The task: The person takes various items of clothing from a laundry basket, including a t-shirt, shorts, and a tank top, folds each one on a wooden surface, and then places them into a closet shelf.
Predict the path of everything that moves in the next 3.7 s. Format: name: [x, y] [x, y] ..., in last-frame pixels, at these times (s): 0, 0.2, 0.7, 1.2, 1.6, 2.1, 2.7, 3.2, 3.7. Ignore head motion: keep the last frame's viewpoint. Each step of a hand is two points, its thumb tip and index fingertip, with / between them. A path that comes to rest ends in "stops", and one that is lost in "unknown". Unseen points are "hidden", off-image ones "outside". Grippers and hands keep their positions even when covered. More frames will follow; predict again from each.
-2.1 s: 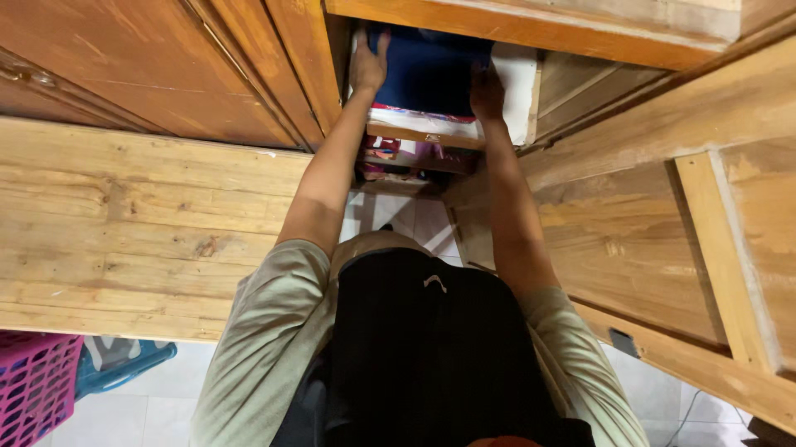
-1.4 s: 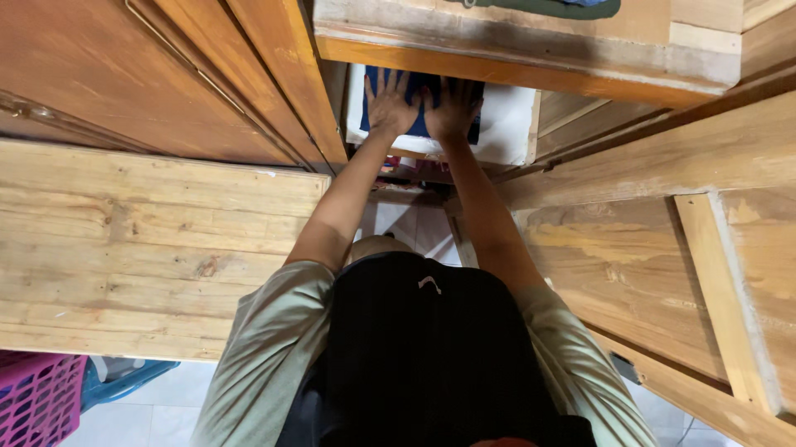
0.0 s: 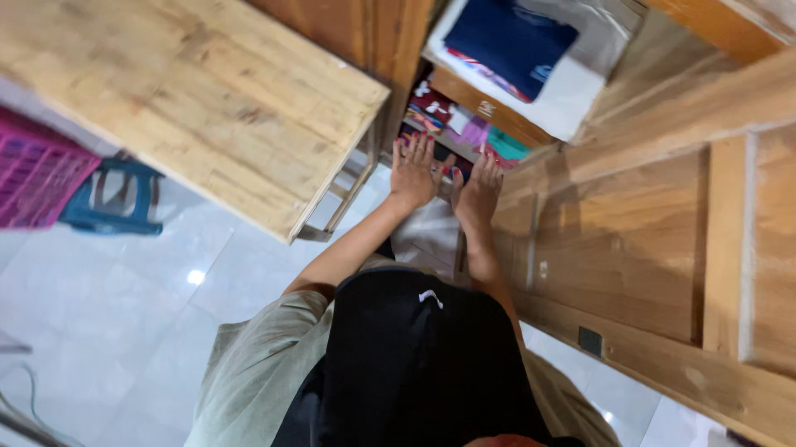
left hand: [443, 169]/[427, 140] [394, 217]/[373, 190] [236, 342]/[200, 333] outside outside outside outside outside outside
right hand: [457, 175]/[484, 155] [409, 218]/[428, 190] [247, 333]/[251, 298] outside/[87, 426] outside/[56, 426] outside outside outside outside

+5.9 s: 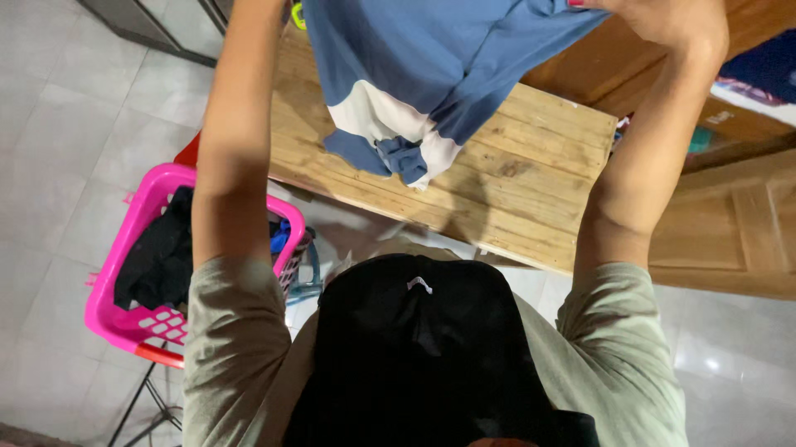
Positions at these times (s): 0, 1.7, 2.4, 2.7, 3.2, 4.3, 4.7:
blue and white t-shirt: hidden [501, 158] [478, 175] [493, 157] [533, 111] [475, 173] [474, 161]

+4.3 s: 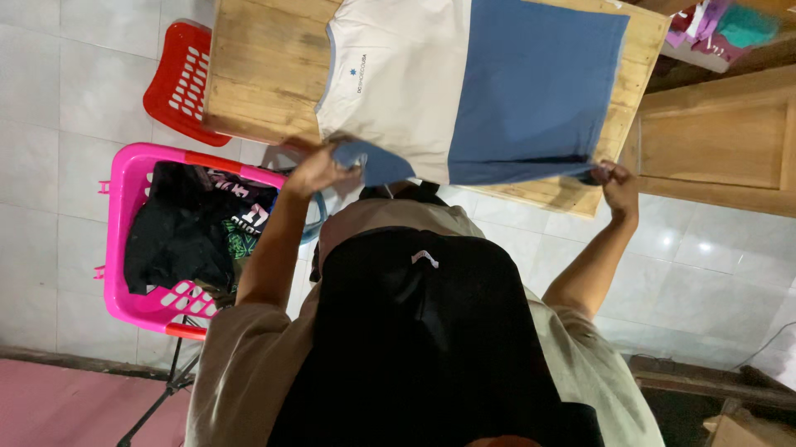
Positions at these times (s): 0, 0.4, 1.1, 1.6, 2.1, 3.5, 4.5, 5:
blue and white t-shirt: [466, 93] [467, 76] [449, 88] [442, 93] [442, 93] [440, 78] [453, 85] [451, 90]
left hand: [343, 136]/[355, 136] [343, 110]/[323, 100] [328, 130]/[308, 110] [362, 130]/[326, 98] [366, 88]/[352, 64] [357, 117]/[314, 83] [347, 83]/[310, 68] outside
right hand: [589, 160]/[593, 156] [571, 134]/[587, 143] [543, 144]/[570, 138] [482, 144]/[502, 123] [530, 144]/[561, 136] [332, 71]/[333, 65] [588, 136]/[622, 126] [595, 40]/[599, 17]

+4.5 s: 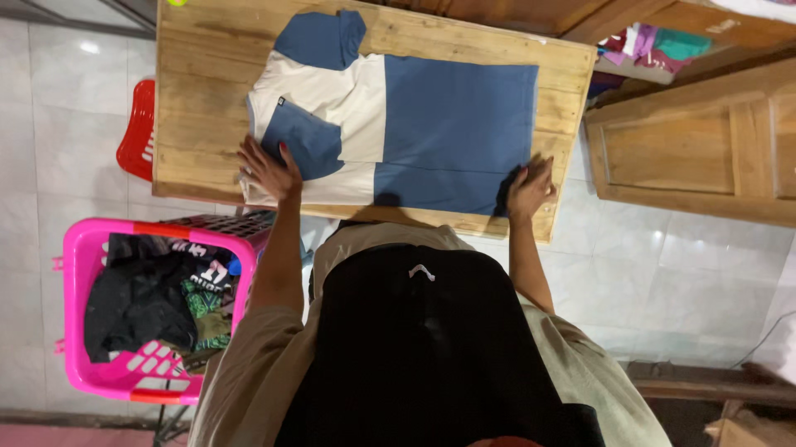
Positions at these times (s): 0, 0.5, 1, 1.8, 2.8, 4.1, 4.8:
blue and white t-shirt: [392, 130] [393, 134] [380, 102] [358, 116] [351, 107] [351, 108] [359, 115]
left hand: [289, 140]/[252, 131] [307, 36]/[273, 10] outside [223, 49]/[209, 18] [235, 34]/[237, 28] [306, 95]/[287, 59] [369, 157]/[364, 119]
right hand: [523, 165]/[552, 153] [515, 78]/[515, 58] [539, 65]/[536, 56] [485, 128]/[508, 130] [320, 75]/[320, 47] [419, 90]/[435, 70] [474, 120]/[494, 140]

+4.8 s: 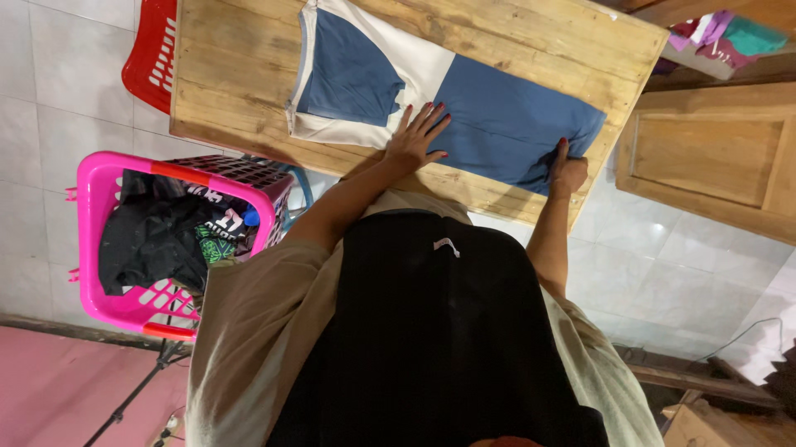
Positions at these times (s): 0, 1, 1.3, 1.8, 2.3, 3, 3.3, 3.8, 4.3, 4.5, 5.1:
blue and white t-shirt: [442, 109] [379, 94] [375, 91] [375, 91] [393, 90] [399, 91] [397, 87] [397, 87] [404, 85] [422, 79] [439, 88]
left hand: [446, 156]/[449, 116] [352, 87]/[346, 70] [403, 99]/[395, 66] [408, 111]/[399, 74] [430, 100]/[423, 71] [372, 72]/[372, 53] [367, 69]/[363, 41] [406, 110]/[399, 77] [420, 91]/[400, 72] [407, 60]/[409, 57] [393, 85]/[387, 62]
right hand: [560, 135]/[574, 158] [417, 101]/[427, 78] [440, 86]/[453, 60] [434, 141]/[457, 119] [464, 114]/[460, 102] [375, 99]/[386, 70] [417, 71]/[435, 45] [401, 129]/[419, 99] [428, 100]/[434, 97] [431, 97]/[439, 84] [414, 123]/[417, 100]

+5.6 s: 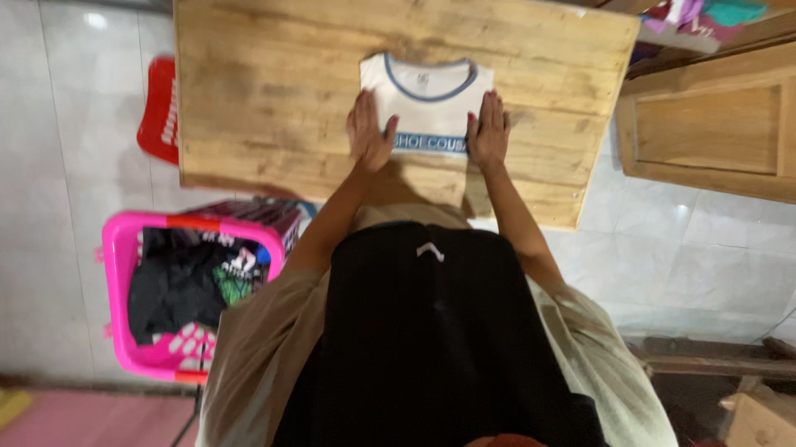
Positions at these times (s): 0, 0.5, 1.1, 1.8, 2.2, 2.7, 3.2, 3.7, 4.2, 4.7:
blue and white t-shirt: [427, 107] [439, 117] [532, 170] [748, 246] outside outside outside outside outside outside
left hand: [396, 119]/[370, 91] [412, 121]/[388, 110] [506, 133]/[491, 115] [719, 203]/[750, 186] [790, 194]/outside outside outside outside outside outside
right hand: [471, 114]/[490, 91] [469, 127]/[484, 137] [569, 188]/[569, 184] [755, 281]/[760, 281] outside outside outside outside outside outside

